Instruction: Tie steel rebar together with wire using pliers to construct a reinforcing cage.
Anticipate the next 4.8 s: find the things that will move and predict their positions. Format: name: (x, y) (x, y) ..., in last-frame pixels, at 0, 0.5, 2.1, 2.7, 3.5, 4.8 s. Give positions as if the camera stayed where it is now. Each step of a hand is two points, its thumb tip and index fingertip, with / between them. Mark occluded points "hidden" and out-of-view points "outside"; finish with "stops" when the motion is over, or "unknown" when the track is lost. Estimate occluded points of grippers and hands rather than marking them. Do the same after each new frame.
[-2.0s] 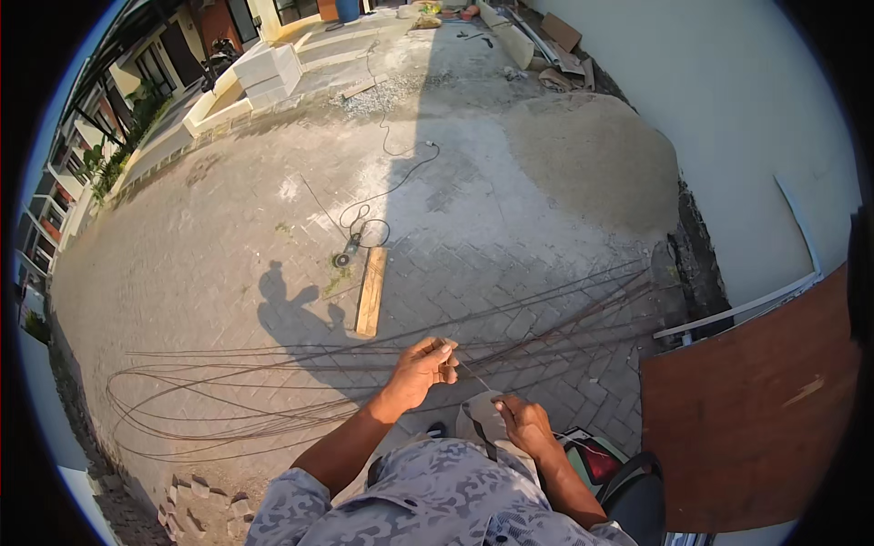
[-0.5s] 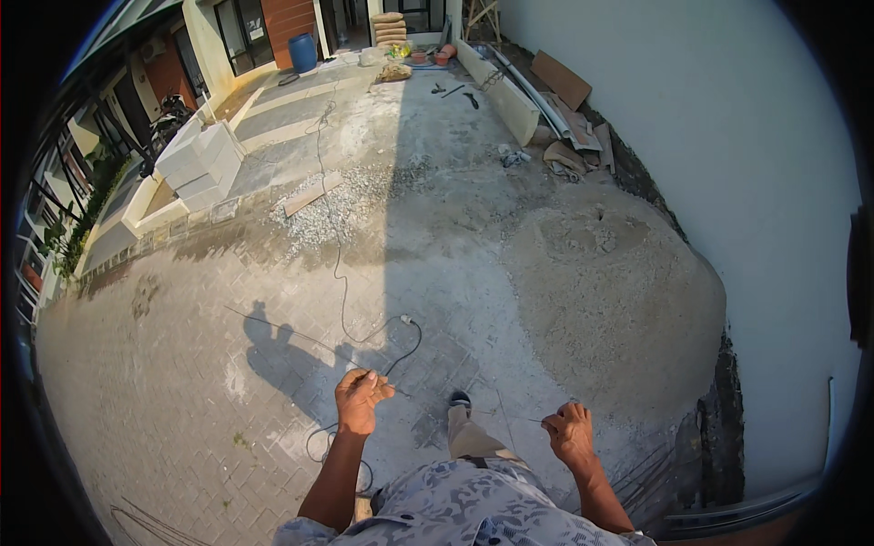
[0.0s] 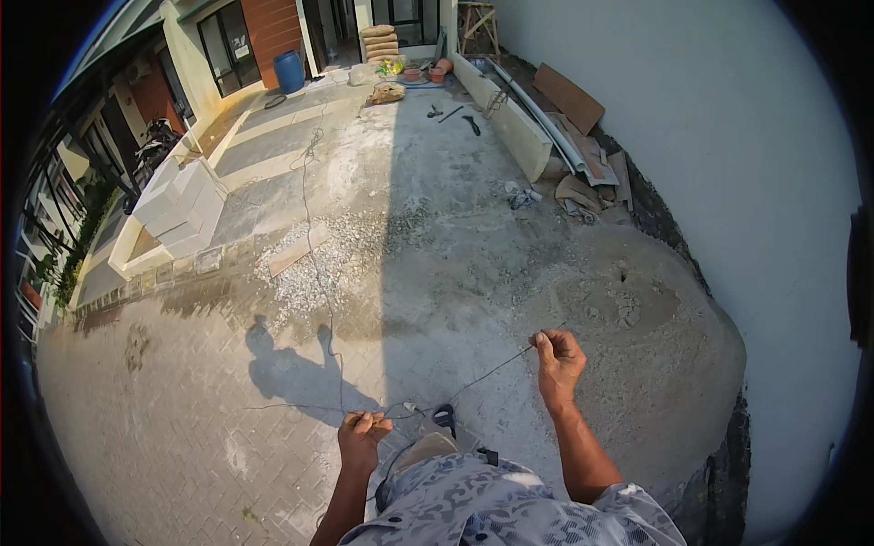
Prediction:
thin tie wire strand: (448, 397) (548, 161) hidden hidden hidden hidden
rusty rebar bundle with stirrups: hidden (496, 104) (496, 104) (496, 104) (496, 104) (496, 122)
left hand: (367, 413)/(368, 414) (410, 258)/(414, 262) (400, 125)/(399, 127) (413, 98)/(413, 100) (434, 82)/(433, 83) (499, 103)/(502, 104)
right hand: (541, 336)/(545, 335) (593, 141)/(595, 135) (450, 124)/(451, 129) (430, 115)/(430, 120) (427, 100)/(424, 104) (452, 124)/(451, 125)

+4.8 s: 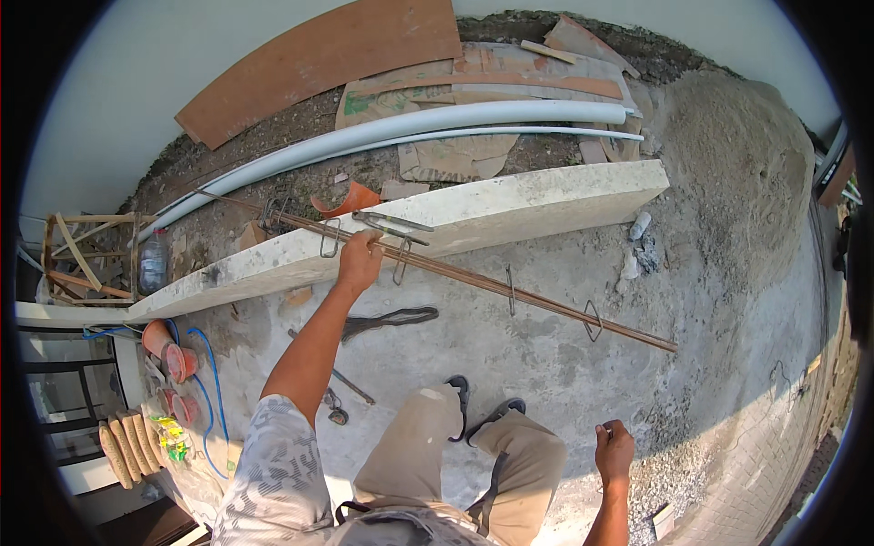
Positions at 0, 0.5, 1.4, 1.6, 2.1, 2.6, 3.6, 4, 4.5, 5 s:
steel pliers with yellow-banded handles: (389, 224) (389, 221) (400, 361) (406, 375) hidden hidden hidden hidden hidden hidden
rusty rebar bundle with stirrups: (444, 269) (475, 253) (475, 253) (475, 253) (475, 253) (459, 225) (469, 227) (467, 225) (455, 232) (455, 233)
left hand: (380, 250)/(379, 236) (368, 226)/(374, 207) (401, 378)/(390, 372) (399, 349)/(388, 340) (455, 264)/(463, 260) (477, 252)/(480, 251) (471, 250)/(476, 250) (474, 254)/(478, 253) (467, 270)/(472, 267) (477, 271)/(480, 269)
right hand: (599, 429)/(605, 431) (627, 390)/(631, 391) (618, 400)/(607, 400) (659, 422)/(649, 421) (686, 360)/(690, 360) (647, 308)/(655, 314) (638, 316)/(644, 316) (650, 301)/(660, 305) (660, 291)/(674, 298) (646, 296)/(658, 302)

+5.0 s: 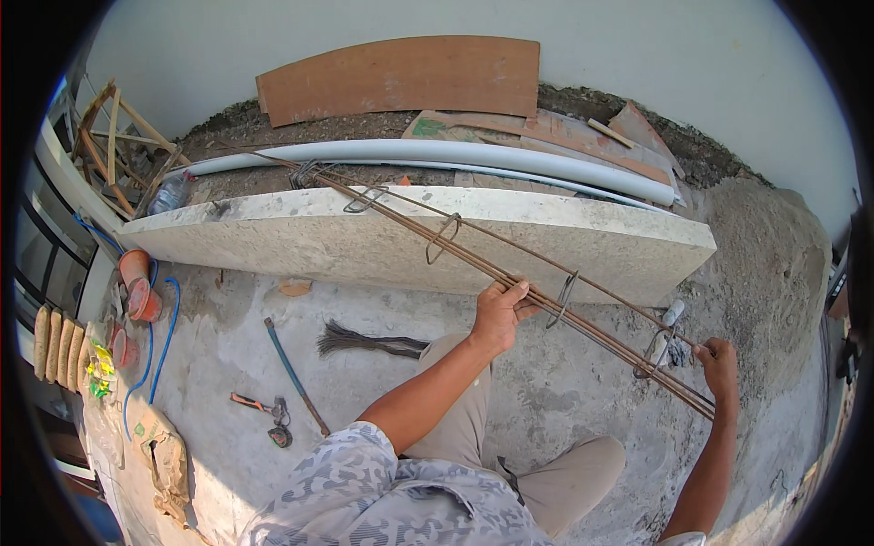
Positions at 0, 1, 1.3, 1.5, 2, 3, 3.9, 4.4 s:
thin tie wire strand: hidden (671, 402) (653, 380) (647, 366) (666, 367) (666, 370) (664, 387) (640, 396)
rusty rebar bundle with stirrups: (492, 265) (520, 284) (517, 276) (521, 272) (528, 272) (527, 274) (521, 278) (518, 284)
left hand: (523, 280)/(526, 281) (506, 270)/(507, 269) (499, 263)/(499, 264) (508, 266)/(507, 271) (617, 331)/(621, 315) (627, 333)/(625, 326) (630, 363)/(630, 354) (632, 380)/(622, 374)
right hand: (696, 349)/(707, 356) (665, 412)/(666, 420) (637, 375)/(645, 373) (634, 366)/(645, 364) (665, 358)/(653, 367) (663, 357)/(653, 371) (660, 375)/(648, 388) (639, 399)/(636, 395)

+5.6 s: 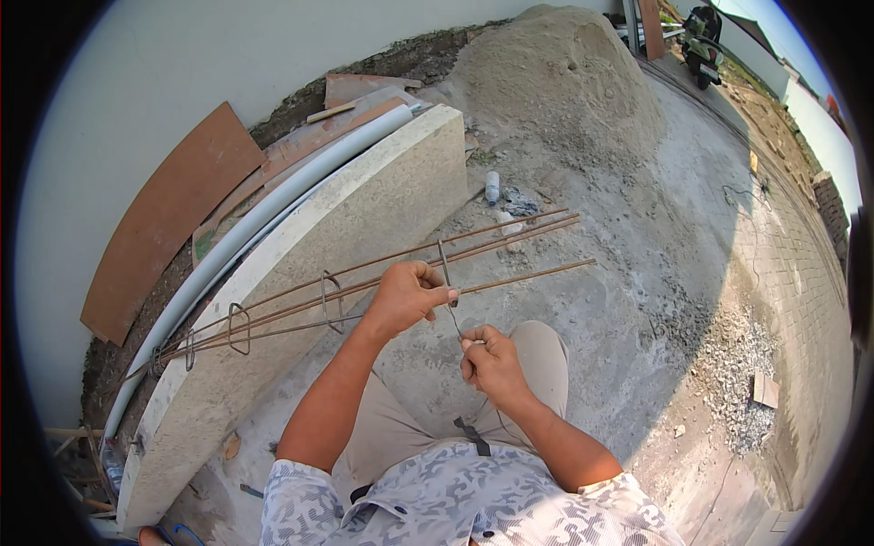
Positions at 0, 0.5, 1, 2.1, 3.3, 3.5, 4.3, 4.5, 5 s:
thin tie wire strand: (460, 336) (459, 309) (467, 314) (477, 306) (486, 323) (496, 310) (521, 339) stops
left hand: (456, 293)/(442, 289) (457, 297)/(445, 295) (455, 295)/(444, 297) (462, 299)/(451, 292) (471, 310)/(460, 306) (447, 310)/(442, 293) (386, 492)/(371, 490) (385, 490)/(378, 489) (363, 499)/(365, 496)
right hand: (465, 342)/(460, 341) (455, 310)/(452, 314) (473, 320)/(472, 322) (470, 315)/(478, 303) (484, 332)/(489, 335) (499, 323)/(498, 315) (497, 315)/(513, 270) (469, 357)/(477, 317) (415, 427)/(395, 391)

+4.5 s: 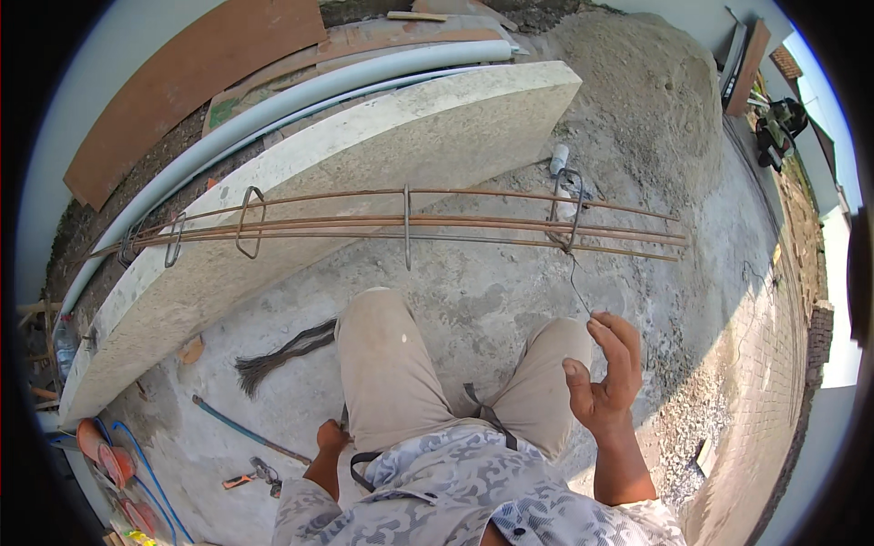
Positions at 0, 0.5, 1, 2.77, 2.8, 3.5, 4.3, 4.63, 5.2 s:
steel pliers with yellow-banded handles: (343, 426) (330, 434) (401, 414) (620, 262) (619, 264) (560, 332) (562, 329) (555, 333) (568, 322)
left hand: (346, 433)/(338, 429) (329, 446)/(332, 443) (384, 412)/(401, 406) (537, 242)/(563, 187) (537, 242)/(563, 187) (530, 262)/(567, 211) (527, 259)/(569, 199) (520, 264)/(556, 209) (520, 255)/(550, 199)
right hand: (562, 361)/(591, 324) (443, 404)/(435, 361) (454, 394)/(441, 369) (645, 265)/(657, 241) (645, 267)/(655, 244) (542, 371)/(540, 356) (549, 362)/(540, 351) (541, 368)/(543, 359) (568, 347)/(556, 337)

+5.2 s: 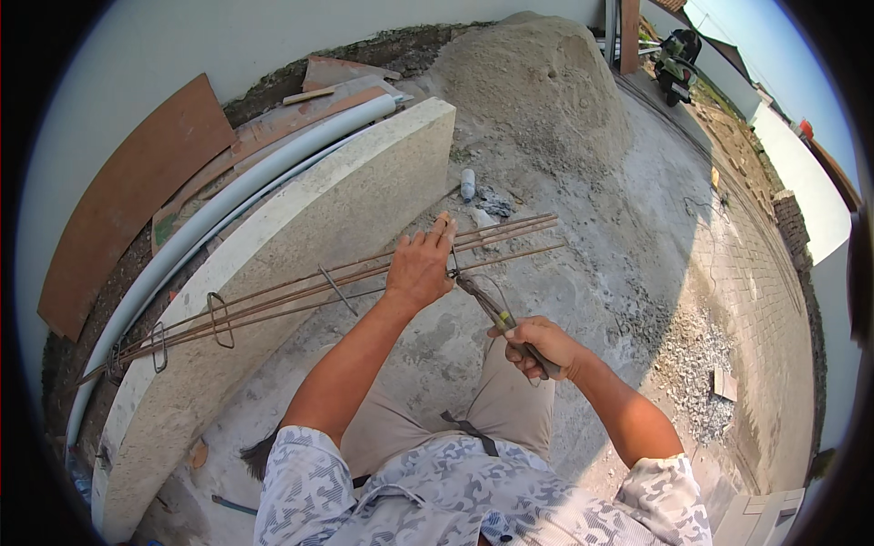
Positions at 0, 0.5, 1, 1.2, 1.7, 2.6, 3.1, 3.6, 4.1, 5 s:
steel pliers with yellow-banded handles: (501, 318) (498, 310) (493, 307) (493, 306) (488, 310) (482, 323) (483, 321) (483, 311) (482, 309) (479, 326)
right hand: (506, 338)/(498, 335) (500, 333)/(507, 338) (493, 326)/(499, 313) (492, 322)/(491, 313) (478, 327)/(484, 334) (485, 346)/(478, 356) (480, 359)/(474, 356) (501, 340)/(509, 320) (481, 342)/(494, 347) (473, 359)/(480, 361)

